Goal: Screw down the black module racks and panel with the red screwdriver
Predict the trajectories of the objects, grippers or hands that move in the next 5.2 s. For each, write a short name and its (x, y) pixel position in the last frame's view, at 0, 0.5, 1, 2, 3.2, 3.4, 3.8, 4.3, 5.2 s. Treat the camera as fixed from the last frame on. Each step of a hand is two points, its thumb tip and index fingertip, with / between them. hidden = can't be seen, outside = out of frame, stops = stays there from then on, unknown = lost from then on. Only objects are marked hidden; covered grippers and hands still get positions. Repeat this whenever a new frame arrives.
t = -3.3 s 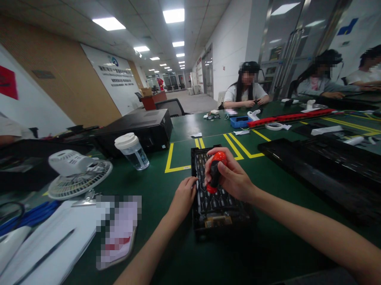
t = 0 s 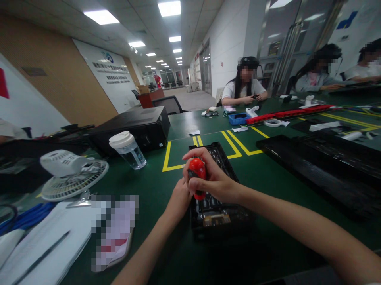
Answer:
right hand: (174, 179)/(170, 158) (179, 168)/(166, 163) (175, 173)/(169, 164) (182, 160)/(165, 155) (173, 179)/(182, 164) (170, 181)/(183, 163) (171, 183)/(173, 162) (178, 167)/(166, 166) (171, 179)/(180, 166)

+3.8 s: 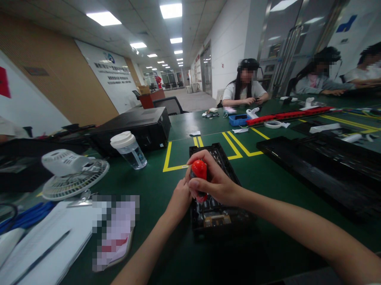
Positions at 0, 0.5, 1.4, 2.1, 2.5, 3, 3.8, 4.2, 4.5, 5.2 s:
red and black screwdriver: (200, 180) (194, 182) (197, 181) (195, 178) (193, 180) (191, 181) (195, 182) (196, 179) (194, 180) (191, 182)
left hand: (178, 182)/(181, 178) (179, 183)/(182, 178) (180, 181)/(182, 169) (177, 182)/(182, 176) (177, 181)/(180, 175) (179, 181)/(181, 178) (179, 179)/(180, 169) (178, 181)/(181, 176) (178, 181)/(180, 172) unknown
right hand: (174, 182)/(175, 163) (180, 167)/(168, 166) (174, 179)/(183, 166) (184, 159)/(167, 153) (182, 163)/(167, 159) (178, 169)/(168, 161) (174, 178)/(177, 163) (172, 178)/(175, 159) (179, 168)/(166, 157) (178, 171)/(167, 161)

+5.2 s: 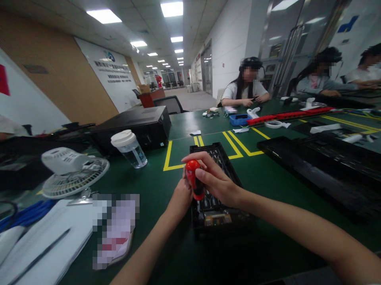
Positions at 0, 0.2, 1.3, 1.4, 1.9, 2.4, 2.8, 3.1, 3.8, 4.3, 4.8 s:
right hand: (182, 169)/(170, 159) (180, 171)/(171, 159) (174, 184)/(183, 161) (173, 185)/(182, 161) (183, 164)/(167, 156) (180, 170)/(171, 160) (178, 172)/(175, 160) (177, 177)/(181, 162) (174, 178)/(181, 159) (186, 161)/(168, 156) (182, 165)/(174, 161)

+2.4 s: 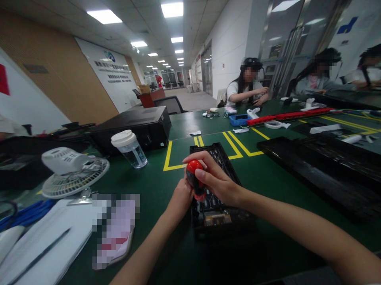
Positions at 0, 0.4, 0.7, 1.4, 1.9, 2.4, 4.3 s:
right hand: (180, 169)/(171, 160) (178, 172)/(175, 160) (177, 176)/(181, 162) (174, 178)/(181, 159) (186, 161)/(168, 156) (182, 165)/(174, 161) (181, 169)/(177, 164)

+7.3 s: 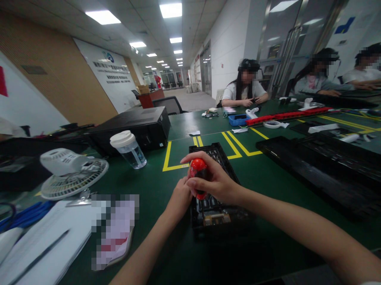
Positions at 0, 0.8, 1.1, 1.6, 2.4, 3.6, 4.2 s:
red and black screwdriver: (199, 178) (195, 178) (194, 179) (194, 180) (194, 180) (261, 153) outside
black module rack: (217, 190) (217, 190) (217, 190) (217, 190) (217, 190) (227, 192) (234, 194)
left hand: (178, 180)/(181, 177) (178, 181)/(181, 176) (179, 181)/(181, 177) (181, 180)/(182, 172) (180, 180)/(181, 174) (189, 188)/(191, 182) (216, 227)/(218, 218)
right hand: (172, 181)/(169, 161) (181, 163)/(169, 162) (180, 166)/(170, 164) (179, 169)/(171, 165) (177, 171)/(172, 164) (255, 124)/(236, 122) (363, 195)/outside

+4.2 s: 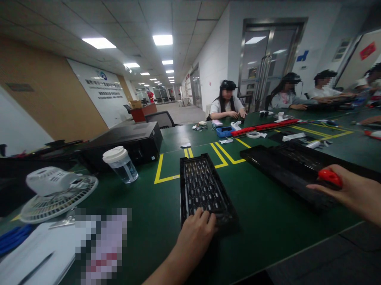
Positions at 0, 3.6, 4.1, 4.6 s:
red and black screwdriver: (328, 177) (267, 206) (265, 207) hidden
black module rack: (204, 191) (179, 163) stops
flat black panel: (283, 173) (215, 207) stops
left hand: (198, 224)/(199, 217) (156, 223)/(161, 217) (161, 222)/(164, 219) (165, 221)/(167, 218)
right hand: (294, 185)/(311, 177) (252, 212)/(252, 212) (251, 213)/(248, 214) unknown

